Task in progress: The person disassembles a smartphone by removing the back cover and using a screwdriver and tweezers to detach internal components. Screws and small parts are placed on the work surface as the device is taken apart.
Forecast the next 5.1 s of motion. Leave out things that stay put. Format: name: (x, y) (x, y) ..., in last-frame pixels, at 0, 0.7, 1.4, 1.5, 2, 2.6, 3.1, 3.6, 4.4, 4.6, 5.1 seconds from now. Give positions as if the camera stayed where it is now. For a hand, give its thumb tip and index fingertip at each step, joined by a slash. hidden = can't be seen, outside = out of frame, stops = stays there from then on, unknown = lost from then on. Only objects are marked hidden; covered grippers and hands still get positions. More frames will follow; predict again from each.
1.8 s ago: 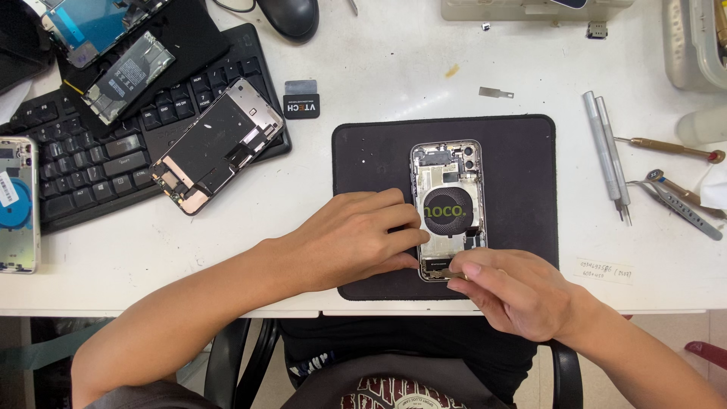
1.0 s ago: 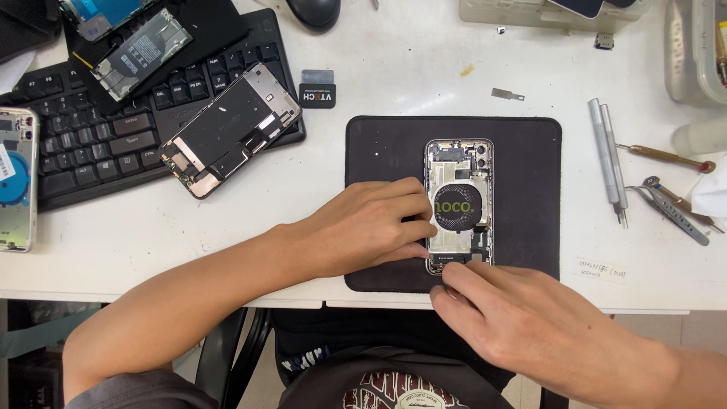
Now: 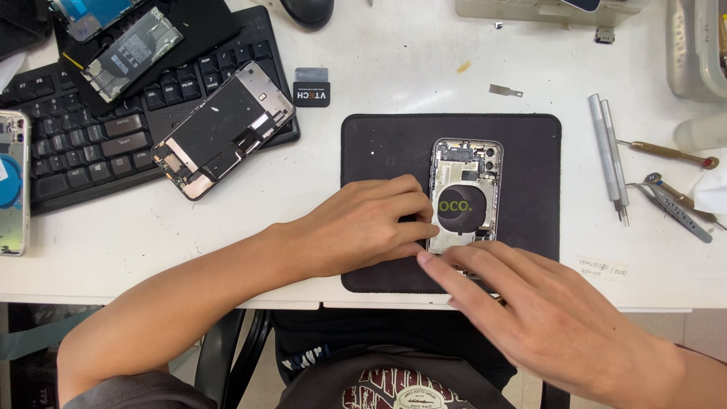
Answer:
gold precision screwdriver: (475, 278) (472, 117) (448, 123) (450, 122) (450, 122) (466, 118) (533, 255) (500, 267) (491, 287) (491, 279) (484, 278)
left hand: (419, 253)/(431, 231) (374, 138)/(383, 123) (382, 169)/(390, 141) (384, 168)/(390, 138) (384, 160)/(388, 138) (384, 164)/(388, 144) (426, 253)/(440, 225) (436, 283)/(444, 250) (428, 282)/(438, 250) stops
right hand: (486, 306)/(433, 257) (462, 114)/(469, 75) (432, 124)/(436, 93) (433, 125)/(437, 93) (433, 123)/(440, 92) (453, 118)/(461, 79) (510, 260)/(563, 206) (475, 279)/(503, 239) (475, 288)/(486, 277) (479, 287)/(509, 268) (465, 289)/(490, 272)

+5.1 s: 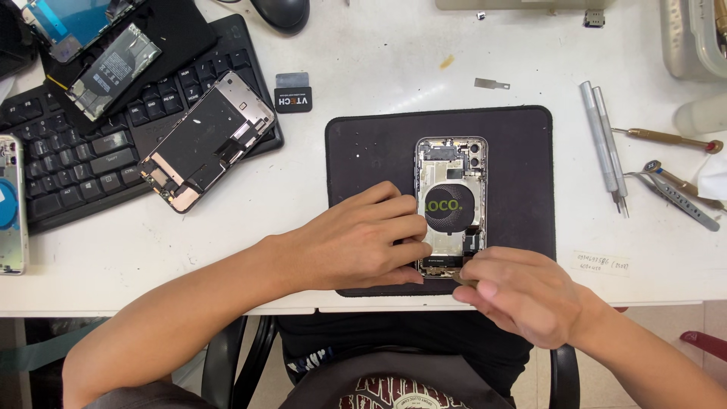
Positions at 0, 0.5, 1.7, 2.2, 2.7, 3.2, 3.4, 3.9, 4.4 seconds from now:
gold precision screwdriver: (471, 284) hidden (530, 190) (445, 110) (444, 114) (543, 127) (536, 156) (539, 159) (521, 259)
left hand: (415, 288)/(421, 254) (412, 285)/(421, 251) (369, 160)/(370, 146) (365, 168)/(377, 141) (372, 172)/(380, 141) (370, 170)/(382, 147) (372, 166)/(384, 143) (371, 161)/(378, 145) (416, 247)/(424, 221)
right hand: (455, 294)/(474, 279) (478, 332)/(431, 288) (510, 189)/(524, 146) (427, 113)/(433, 86) (428, 115)/(435, 86) (533, 121)/(558, 78) (527, 151)/(553, 113) (530, 158)/(556, 118) (492, 261)/(503, 235)

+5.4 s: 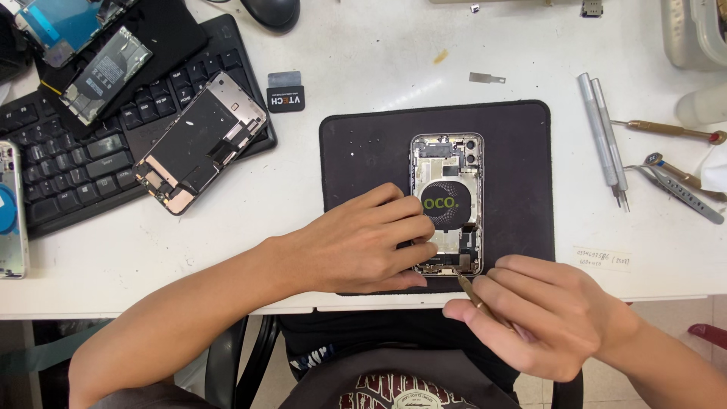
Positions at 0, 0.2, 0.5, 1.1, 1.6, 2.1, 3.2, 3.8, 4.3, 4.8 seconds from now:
gold precision screwdriver: (486, 307) (476, 292) (464, 283) (468, 272) (552, 220) (447, 113) (501, 103) (540, 282) (527, 277) (509, 272)
left hand: (422, 289)/(426, 252) (419, 289)/(426, 252) (414, 288)/(423, 253) (418, 290)/(422, 253) (378, 176)/(378, 155) (365, 164)/(374, 138) (375, 162)/(381, 141) (446, 290)/(451, 261) (443, 287)/(437, 267) (442, 288)/(432, 276)
right hand: (458, 315)/(473, 303) (462, 312)/(477, 299) (469, 333)/(444, 280) (473, 319)/(448, 260) (540, 207)/(562, 174) (435, 116)/(439, 86) (487, 95)/(495, 61) (513, 290)/(561, 264) (505, 284)/(546, 259) (489, 276)/(518, 259)

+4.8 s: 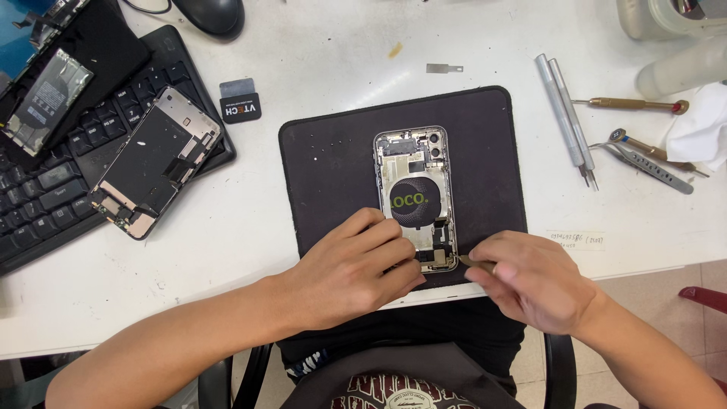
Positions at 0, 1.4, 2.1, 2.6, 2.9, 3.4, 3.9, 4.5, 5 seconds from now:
gold precision screwdriver: (483, 266) hidden (410, 127) (416, 124) (431, 116) (539, 262) (506, 276) (478, 288) (508, 281)
open smartphone housing: (416, 201) (414, 199) (431, 210) (433, 212) (433, 209) (427, 205) (426, 204) (430, 203) (433, 206)
left hand: (418, 286)/(408, 275) (407, 281)/(408, 273) (390, 235)/(383, 212) (389, 239)/(384, 214) (397, 265)/(396, 228) (407, 294)/(419, 251) (410, 298)/(421, 255) stops
right hand: (466, 269)/(487, 255) (507, 293)/(465, 251) (431, 139)/(375, 119) (440, 152)/(376, 131) (443, 127)/(394, 105) (531, 269)/(576, 222) (495, 291)/(516, 258) (482, 328)/(490, 313) (472, 320)/(456, 253)

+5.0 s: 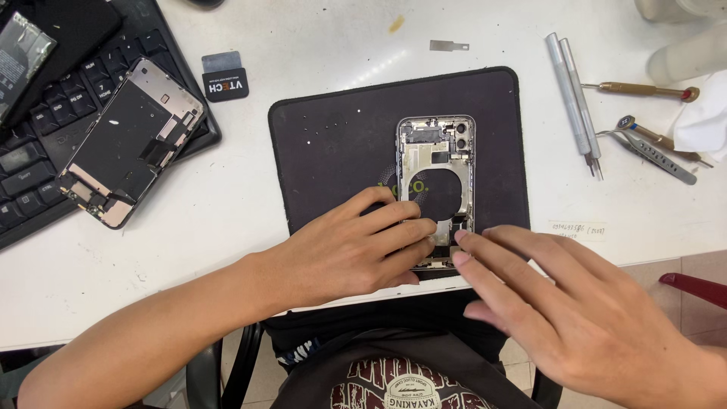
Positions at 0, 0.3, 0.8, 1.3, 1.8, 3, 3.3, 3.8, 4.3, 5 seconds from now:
gold precision screwdriver: (513, 271) (536, 266) (580, 256) (537, 184) (413, 128) (482, 297) (487, 293) (489, 288) (560, 263) (530, 150)
thin silver metal bracket: (434, 262) (434, 262) (434, 262) (434, 262) (434, 262) (433, 264) (432, 263) (432, 262) (430, 176) (425, 42)
left hand: (413, 288)/(426, 246) (412, 289)/(426, 246) (420, 284)/(425, 254) (414, 282)/(412, 261) (392, 281)/(398, 262) (405, 276)/(409, 252) (399, 280)/(412, 261) (412, 278)/(411, 266) (423, 285)/(416, 246) (395, 281)/(409, 233)
right hand: (478, 312)/(464, 244) (494, 302)/(474, 238) (570, 263)/(583, 226) (505, 201)/(461, 166) (400, 147)/(363, 122) (449, 275)/(446, 256) (451, 273)/(451, 251) (454, 271)/(455, 253) (494, 228)/(500, 208) (515, 160)/(502, 120)

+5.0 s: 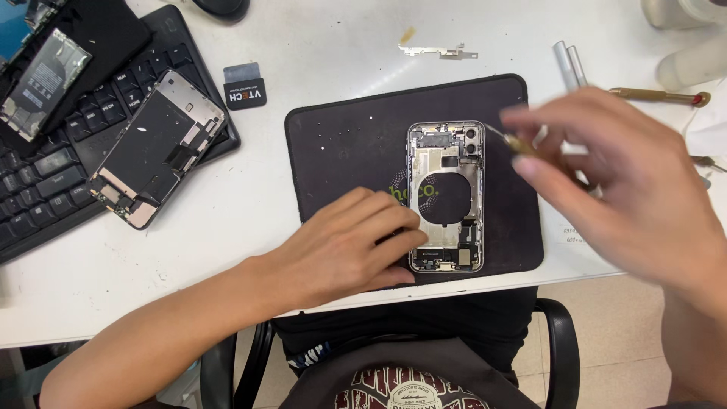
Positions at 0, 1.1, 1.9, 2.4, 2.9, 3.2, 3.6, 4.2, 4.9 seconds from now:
gold precision screwdriver: (540, 157) (502, 270) (495, 261) (492, 300) (485, 318) (489, 307) (489, 300) (503, 285) (517, 276)
left hand: (403, 285)/(418, 238) (410, 285)/(417, 241) (411, 286)/(416, 244) (410, 283)/(415, 243) (413, 285)/(417, 244) (415, 284)/(410, 252) (408, 277)/(414, 262) (412, 273)/(418, 255) (427, 278)/(422, 262)
right hand: (524, 166)/(512, 127) (487, 276)/(540, 236) (487, 264)/(527, 223) (483, 306)/(486, 290) (465, 311)/(492, 324) (472, 305)/(494, 304) (479, 302)/(507, 295) (499, 287)/(543, 279) (507, 273)/(558, 256)

